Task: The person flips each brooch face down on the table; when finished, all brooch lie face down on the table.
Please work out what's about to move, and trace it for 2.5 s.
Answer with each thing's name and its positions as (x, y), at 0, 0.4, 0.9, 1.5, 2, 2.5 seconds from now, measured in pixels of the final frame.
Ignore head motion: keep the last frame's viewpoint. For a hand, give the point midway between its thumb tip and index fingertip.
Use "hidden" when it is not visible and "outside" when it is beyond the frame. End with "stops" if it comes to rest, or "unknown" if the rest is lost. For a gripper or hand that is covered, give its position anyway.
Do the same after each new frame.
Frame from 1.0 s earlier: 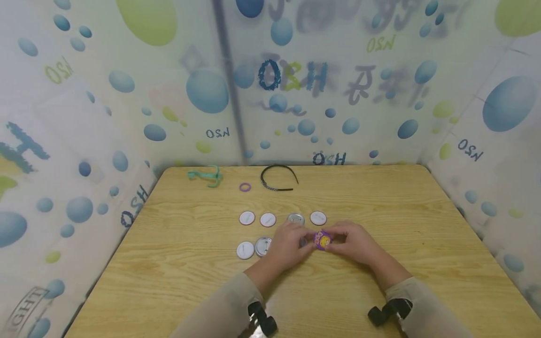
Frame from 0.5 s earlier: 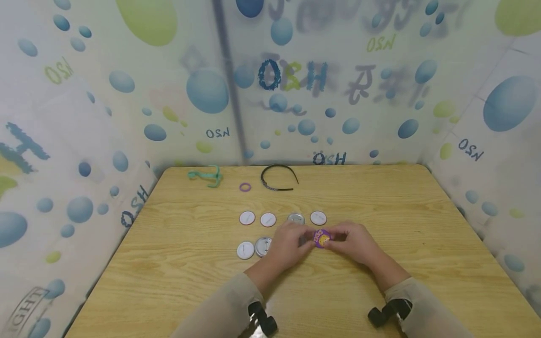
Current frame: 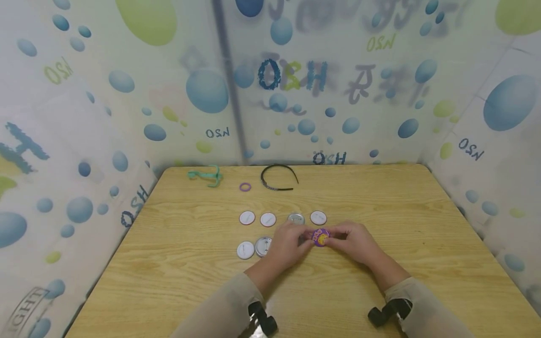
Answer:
right hand: (319, 237) (320, 237) (320, 237) (321, 241) (322, 241) (319, 248)

